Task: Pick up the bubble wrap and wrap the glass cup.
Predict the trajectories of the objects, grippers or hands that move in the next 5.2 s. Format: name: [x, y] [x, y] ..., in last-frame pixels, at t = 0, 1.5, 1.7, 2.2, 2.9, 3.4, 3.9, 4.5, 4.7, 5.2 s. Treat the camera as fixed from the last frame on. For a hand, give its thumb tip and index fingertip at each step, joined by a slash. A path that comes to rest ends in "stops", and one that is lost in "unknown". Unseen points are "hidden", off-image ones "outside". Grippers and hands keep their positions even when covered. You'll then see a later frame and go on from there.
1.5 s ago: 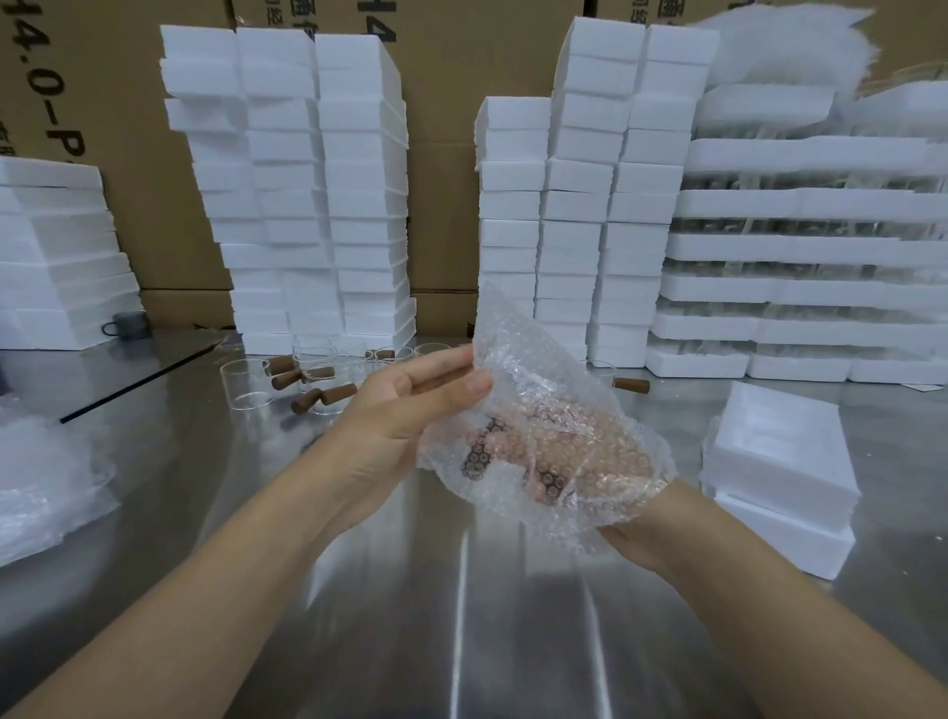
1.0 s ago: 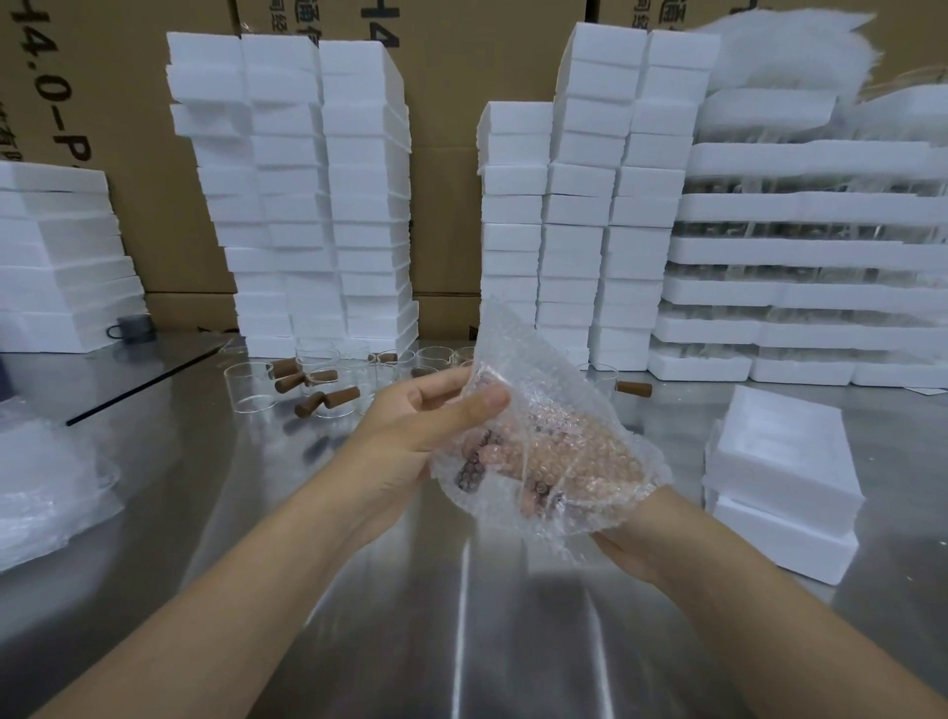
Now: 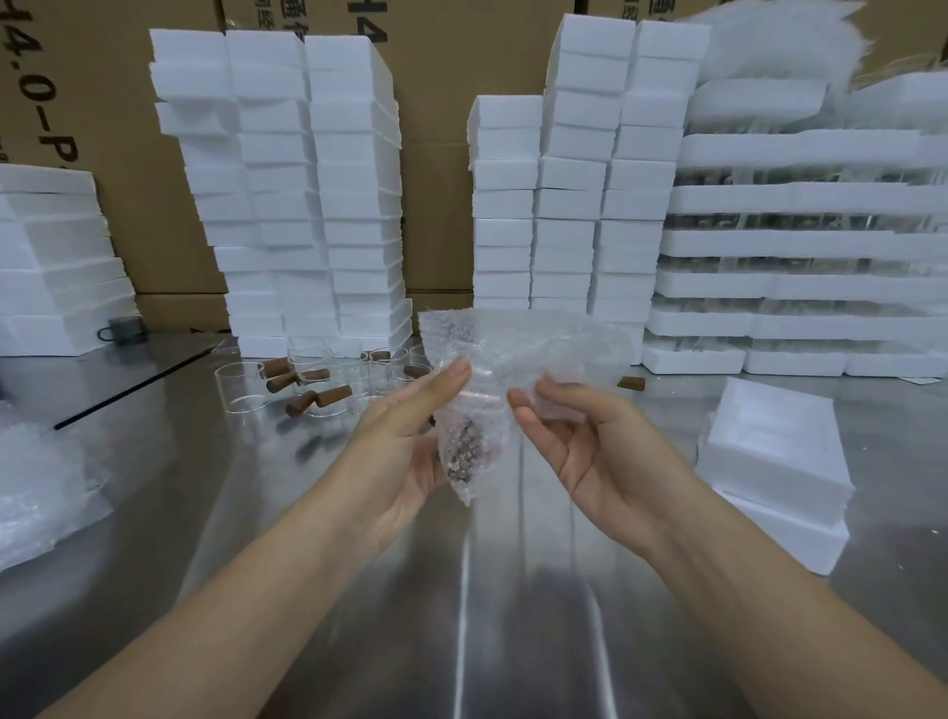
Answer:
bubble wrap pouch: [511, 378] [496, 403] [517, 404] [494, 396] [482, 416] [477, 429] [478, 428] [479, 449] [476, 447] [461, 442]
glass cup with wooden handle: [474, 412] [486, 425] [512, 429] [489, 422] [474, 424] [470, 437] [472, 434] [474, 456] [472, 453] [460, 448]
left hand: [474, 364]/[493, 371] [490, 384]/[504, 384] [516, 399]/[511, 385] [498, 389]/[486, 375] [479, 369]/[499, 376] [468, 365]/[509, 383] [466, 366]/[504, 388] [501, 396]/[525, 417] [487, 384]/[523, 414] [476, 368]/[513, 409]
right hand: [530, 390]/[534, 386] [522, 418]/[519, 397] [543, 420]/[538, 423] [520, 418]/[500, 413] [535, 389]/[521, 406] [515, 398]/[527, 387] [514, 389]/[513, 383] [516, 424]/[512, 401] [512, 419]/[504, 392] [493, 416]/[481, 398]

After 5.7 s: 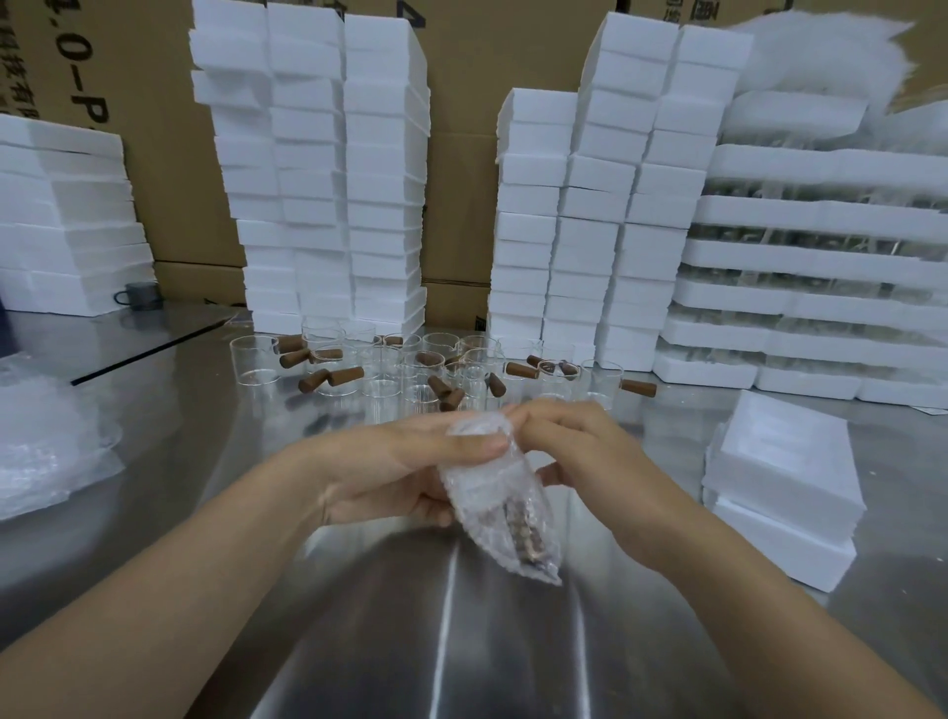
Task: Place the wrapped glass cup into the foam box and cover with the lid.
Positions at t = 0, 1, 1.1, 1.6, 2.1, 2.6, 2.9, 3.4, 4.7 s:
bubble wrap pouch: [499, 494] [445, 381] [432, 353] [472, 389] [473, 422] [464, 433] stops
glass cup with wooden handle: [493, 486] [439, 384] [423, 361] [466, 397] [464, 427] [452, 433] stops
white foam box base: [788, 464] [630, 361] [538, 404] [477, 480] stops
white foam box lid: [788, 546] [788, 546] [788, 546] [788, 546] [788, 546] [788, 546] [788, 546] [788, 546] [614, 379]
left hand: [515, 444]/[535, 431] [440, 358]/[441, 346] [423, 333]/[428, 326] [483, 372]/[469, 341] [477, 415]/[479, 370] [470, 453]/[479, 396] [455, 399]/[469, 380] [416, 380]/[436, 371] [427, 430]/[433, 440]
right hand: [511, 429]/[490, 449] [673, 418]/[637, 352] [592, 440]/[549, 380] [530, 433]/[532, 422] [513, 456]/[498, 433] [531, 450]/[518, 427] [528, 447]/[515, 430] [692, 428]/[715, 393] [630, 359]/[635, 321]

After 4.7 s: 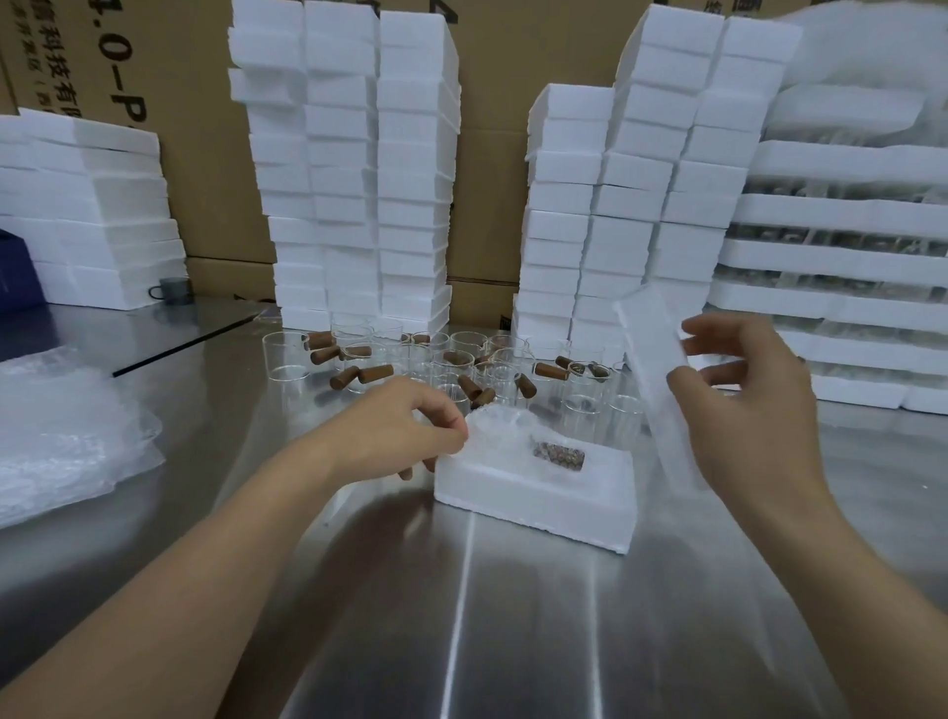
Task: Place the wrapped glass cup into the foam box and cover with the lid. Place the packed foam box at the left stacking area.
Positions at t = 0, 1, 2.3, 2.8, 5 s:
white foam box lid: [662, 385] [604, 327] [572, 427] [564, 441] hidden
left hand: [460, 432]/[467, 443] [556, 390]/[515, 298] [489, 435]/[522, 349] [493, 434]/[520, 389] unknown
right hand: [677, 365]/[683, 326] [629, 352]/[644, 289] [639, 405]/[635, 421] [623, 414]/[611, 437] unknown

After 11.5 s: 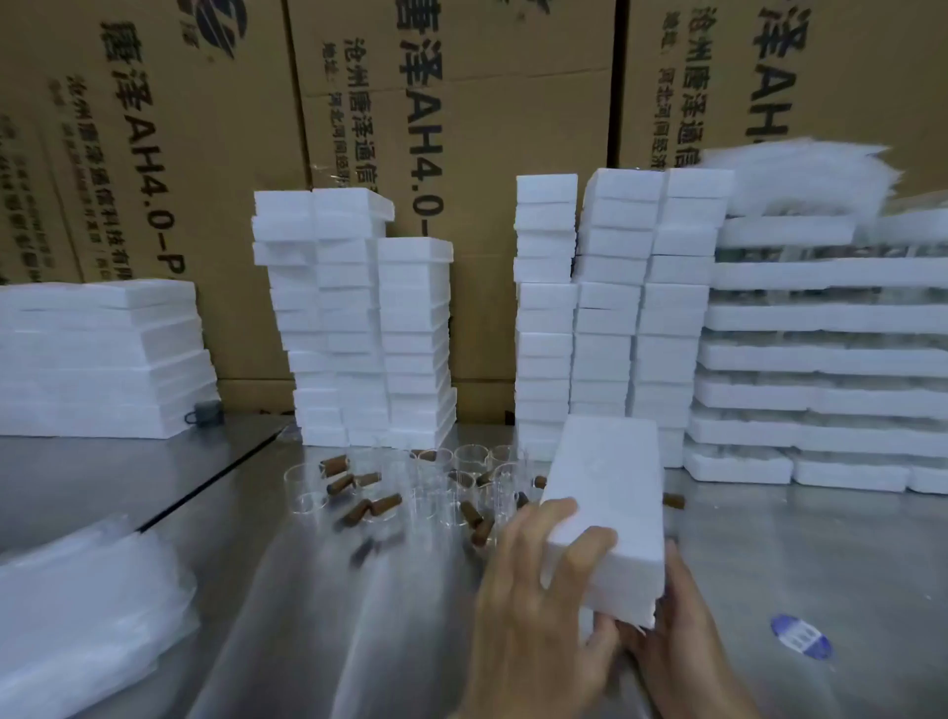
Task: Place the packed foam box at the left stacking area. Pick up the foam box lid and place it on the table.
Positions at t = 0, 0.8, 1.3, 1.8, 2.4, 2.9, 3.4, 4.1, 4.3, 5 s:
white two-piece foam box: [607, 511] [705, 553] [804, 595] stops
bubble wrap pouch: [81, 615] [81, 615] [81, 615] [163, 619] [322, 628] [509, 673] [547, 680] [540, 670] [560, 674] [548, 665]

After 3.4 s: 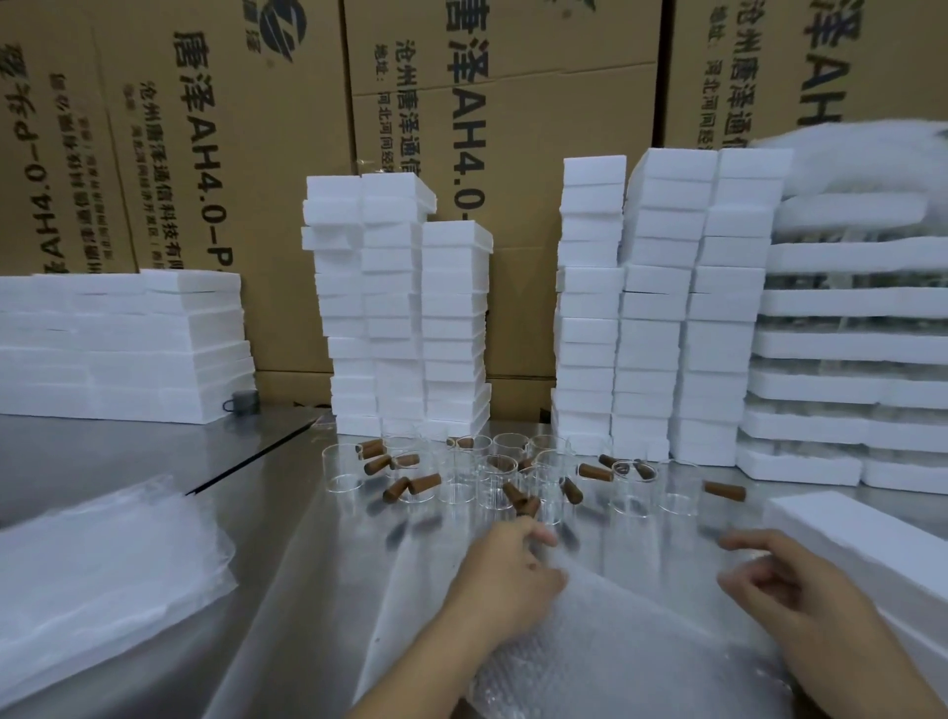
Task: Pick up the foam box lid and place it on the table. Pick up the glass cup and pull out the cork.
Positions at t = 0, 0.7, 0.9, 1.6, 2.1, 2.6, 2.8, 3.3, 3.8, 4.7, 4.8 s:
glass cup with wooden handle: [545, 497] [545, 497] [545, 497] [545, 497] [545, 497] [545, 497] [545, 497] [546, 495] [624, 453] [678, 468] [677, 468]
left hand: [562, 570]/[557, 546] [574, 545]/[579, 509] [599, 586]/[595, 537] [625, 631]/[608, 561] [519, 586]/[509, 543] [504, 549]/[495, 551] [490, 505]/[495, 532] [531, 497]/[526, 517] [608, 490]/[615, 513] [688, 519]/[688, 508] [694, 522]/[692, 511]
right hand: [725, 596]/[723, 568] [663, 611]/[655, 566] [691, 616]/[663, 547] [638, 646]/[626, 569] [676, 622]/[656, 576] [685, 620]/[674, 576] [686, 618]/[675, 574] [684, 617]/[673, 583] [670, 607]/[657, 571] [675, 561]/[674, 550] [675, 558]/[674, 551]

